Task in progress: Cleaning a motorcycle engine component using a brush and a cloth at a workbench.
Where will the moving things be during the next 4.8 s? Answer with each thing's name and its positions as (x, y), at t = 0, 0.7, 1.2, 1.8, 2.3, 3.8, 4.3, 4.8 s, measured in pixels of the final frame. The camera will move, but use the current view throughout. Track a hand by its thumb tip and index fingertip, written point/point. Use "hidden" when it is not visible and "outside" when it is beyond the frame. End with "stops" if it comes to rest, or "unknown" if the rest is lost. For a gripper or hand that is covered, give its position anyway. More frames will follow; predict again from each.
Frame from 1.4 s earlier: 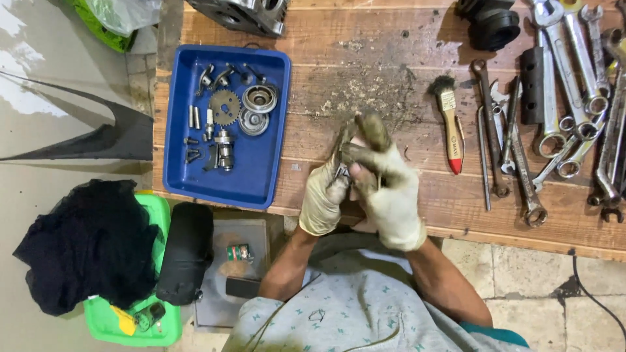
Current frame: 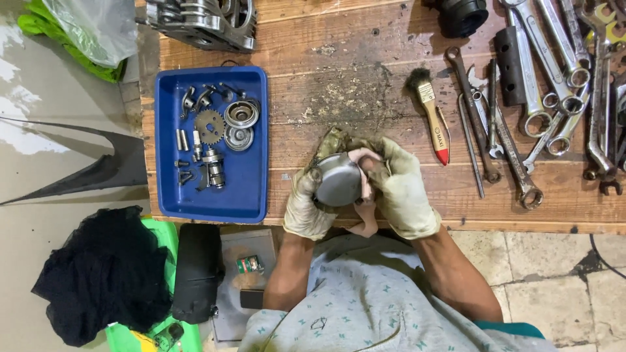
round silver metal engine cover: (337, 180) (339, 184) (335, 173) (342, 152) (346, 150) (354, 185) (355, 187) (343, 186)
pink cleaning cloth: (366, 191) (370, 185) (363, 171) (362, 163) (366, 153) (389, 204) (394, 189) (383, 206)
left hand: (319, 167)/(333, 150) (315, 166)/(328, 148) (313, 164)/(323, 154) (316, 168)/(325, 142) (294, 162)/(303, 148) (327, 167)/(341, 155) (324, 176)/(337, 166) (314, 176)/(329, 169)
right hand: (352, 154)/(354, 141) (375, 144)/(374, 134) (359, 174)/(356, 157) (336, 169)/(330, 170) (329, 168)/(346, 154) (379, 164)/(384, 160) (389, 161)/(391, 158) (380, 179)/(382, 184)

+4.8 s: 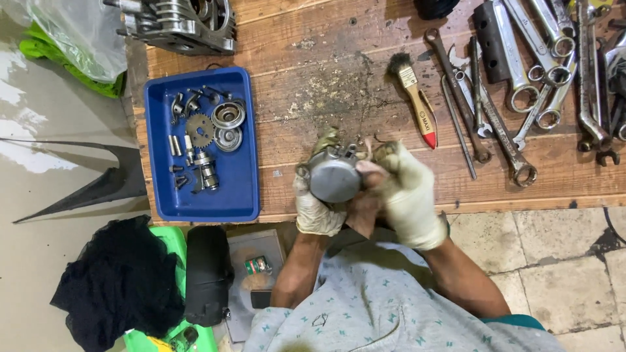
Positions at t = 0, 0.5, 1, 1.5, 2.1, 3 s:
round silver metal engine cover: (334, 179) (341, 178) (343, 187) (352, 181) (349, 168) (331, 158)
pink cleaning cloth: (367, 194) (360, 172) (368, 173) (381, 180) (389, 168) (361, 165)
left hand: (304, 170)/(319, 164) (321, 174)/(336, 158) (312, 160)/(344, 141) (304, 169)/(356, 152) (337, 177)/(340, 131) (333, 153)/(333, 134)
right hand: (361, 166)/(365, 172) (360, 171)/(360, 158) (360, 170)/(353, 161) (370, 156)/(367, 145) (377, 149)/(376, 148) (351, 134)/(359, 131)

